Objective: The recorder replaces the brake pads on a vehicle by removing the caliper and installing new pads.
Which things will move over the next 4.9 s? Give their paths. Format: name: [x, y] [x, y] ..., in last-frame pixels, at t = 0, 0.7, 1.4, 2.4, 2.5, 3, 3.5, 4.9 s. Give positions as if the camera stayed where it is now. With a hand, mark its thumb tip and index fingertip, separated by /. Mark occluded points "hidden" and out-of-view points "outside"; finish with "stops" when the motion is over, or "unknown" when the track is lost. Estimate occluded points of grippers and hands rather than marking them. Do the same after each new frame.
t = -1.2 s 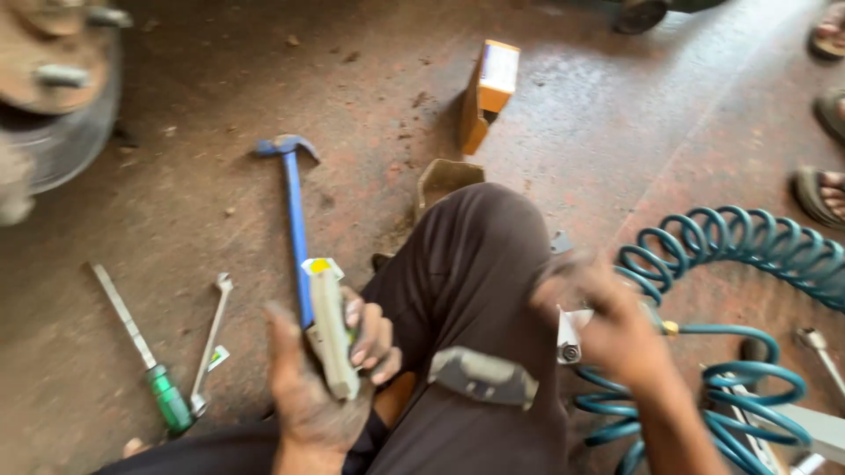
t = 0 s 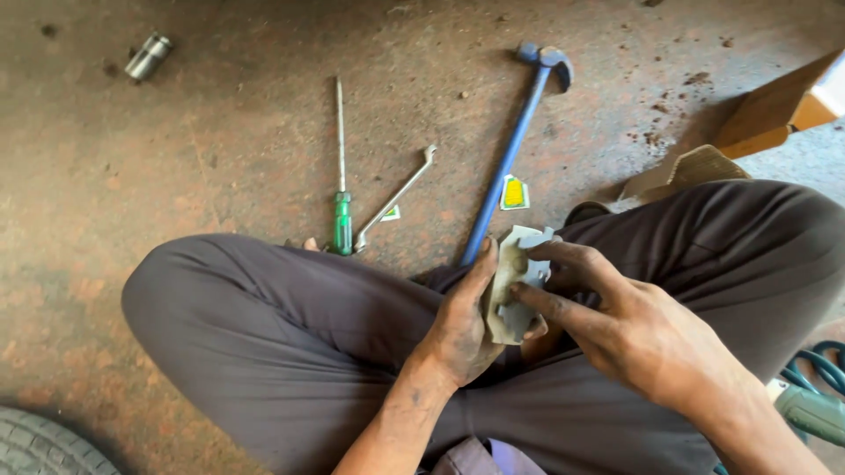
grey brake pad: [510, 284] [476, 261] [468, 252] [470, 252] [473, 254] [473, 259] [463, 252] [460, 248]
thin metal brake pad shim: [531, 280] [481, 263] [473, 254] [475, 254] [478, 255] [477, 259] [466, 254] [464, 250]
left hand: [479, 241]/[539, 251] [443, 231]/[503, 221] [443, 227]/[489, 219] [454, 227]/[482, 217] [452, 227]/[483, 217] [452, 234]/[483, 224] [447, 227]/[468, 214] [445, 225]/[466, 212]
right hand: [574, 329]/[521, 290] [471, 309]/[502, 248] [495, 280]/[498, 255] [479, 291]/[473, 269] [476, 293]/[473, 272] [489, 277]/[472, 273] [497, 273]/[475, 272] [476, 300]/[468, 267]

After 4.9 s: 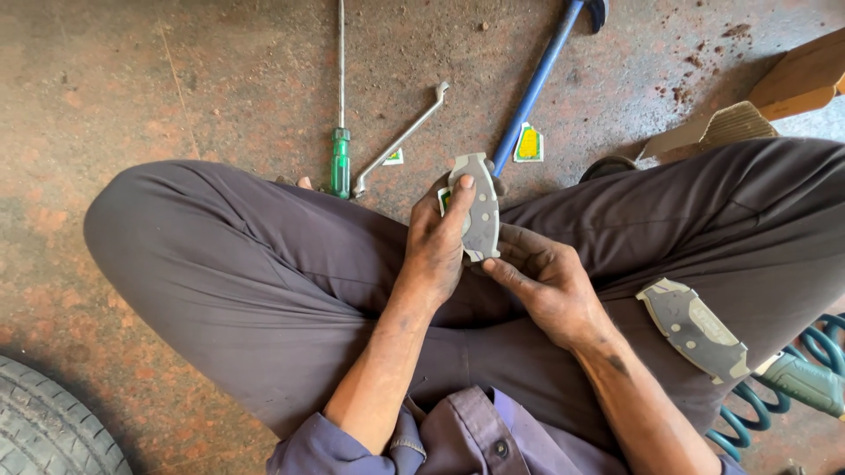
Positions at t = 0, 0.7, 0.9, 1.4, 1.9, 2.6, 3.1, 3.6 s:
grey brake pad: [477, 207] [474, 209] [482, 213] [490, 231] [475, 229] [482, 169] [604, 11] [549, 64]
thin metal brake pad shim: [481, 210] [478, 211] [486, 216] [494, 235] hidden hidden hidden hidden
grey brake pad with dark shim: [693, 330] [693, 330] [693, 330] [692, 334] [497, 227] [490, 159] [597, 18] [542, 66]
left hand: [466, 180]/[488, 166] [466, 181]/[487, 168] [470, 190]/[485, 174] [482, 201]/[499, 189] [453, 202]/[493, 195] [506, 113]/[517, 116] outside [610, 31]/[569, 23]
right hand: [489, 266]/[481, 229] [494, 273]/[481, 231] [494, 262]/[483, 237] [669, 352]/[724, 299] [476, 251]/[518, 198] unknown

